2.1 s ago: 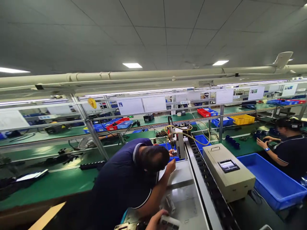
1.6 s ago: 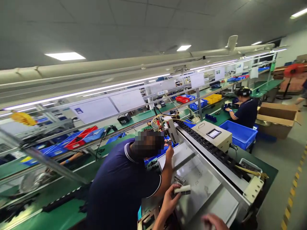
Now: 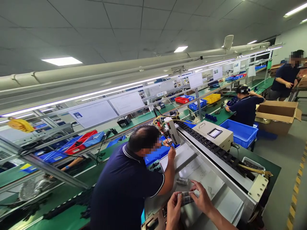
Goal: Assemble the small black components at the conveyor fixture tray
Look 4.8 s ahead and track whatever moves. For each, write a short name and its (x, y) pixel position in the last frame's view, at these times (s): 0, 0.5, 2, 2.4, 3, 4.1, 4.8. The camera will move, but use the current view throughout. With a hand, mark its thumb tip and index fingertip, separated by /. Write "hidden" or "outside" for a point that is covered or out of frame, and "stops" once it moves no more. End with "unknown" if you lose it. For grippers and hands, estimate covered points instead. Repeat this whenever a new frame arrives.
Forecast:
roll of silver labels: (187, 197) (184, 199) (185, 212) stops
right hand: (191, 192)/(190, 181) (190, 194)/(188, 184) outside/(158, 224) (173, 229)/(181, 202) outside/(188, 209) outside outside/(163, 222)

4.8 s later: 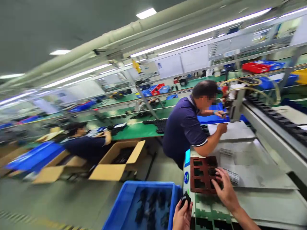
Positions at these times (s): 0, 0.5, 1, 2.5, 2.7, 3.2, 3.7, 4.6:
small black plastic component: (212, 172) (208, 171) (214, 198) (221, 197) (221, 197) (219, 198) stops
right hand: (214, 180)/(215, 171) (208, 170)/(204, 162) (215, 182)/(224, 163) (233, 201)/(238, 182) (233, 201)/(241, 181) (230, 203)/(239, 184) (227, 204)/(229, 184) (226, 199)/(232, 181)

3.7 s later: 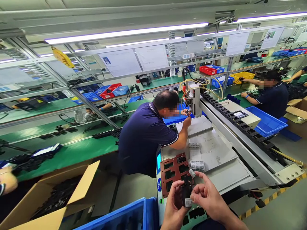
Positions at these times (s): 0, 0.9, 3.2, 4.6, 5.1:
small black plastic component: (181, 160) (181, 160) (190, 194) (192, 186) (192, 187)
left hand: (191, 201)/(184, 183) (192, 197)/(185, 180) (189, 202)/(188, 186) (193, 192)/(189, 179) (196, 194)/(190, 179)
right hand: (190, 195)/(193, 175) (190, 190)/(196, 171) (187, 179)/(193, 164) (195, 189)/(197, 197) (195, 187)/(198, 197)

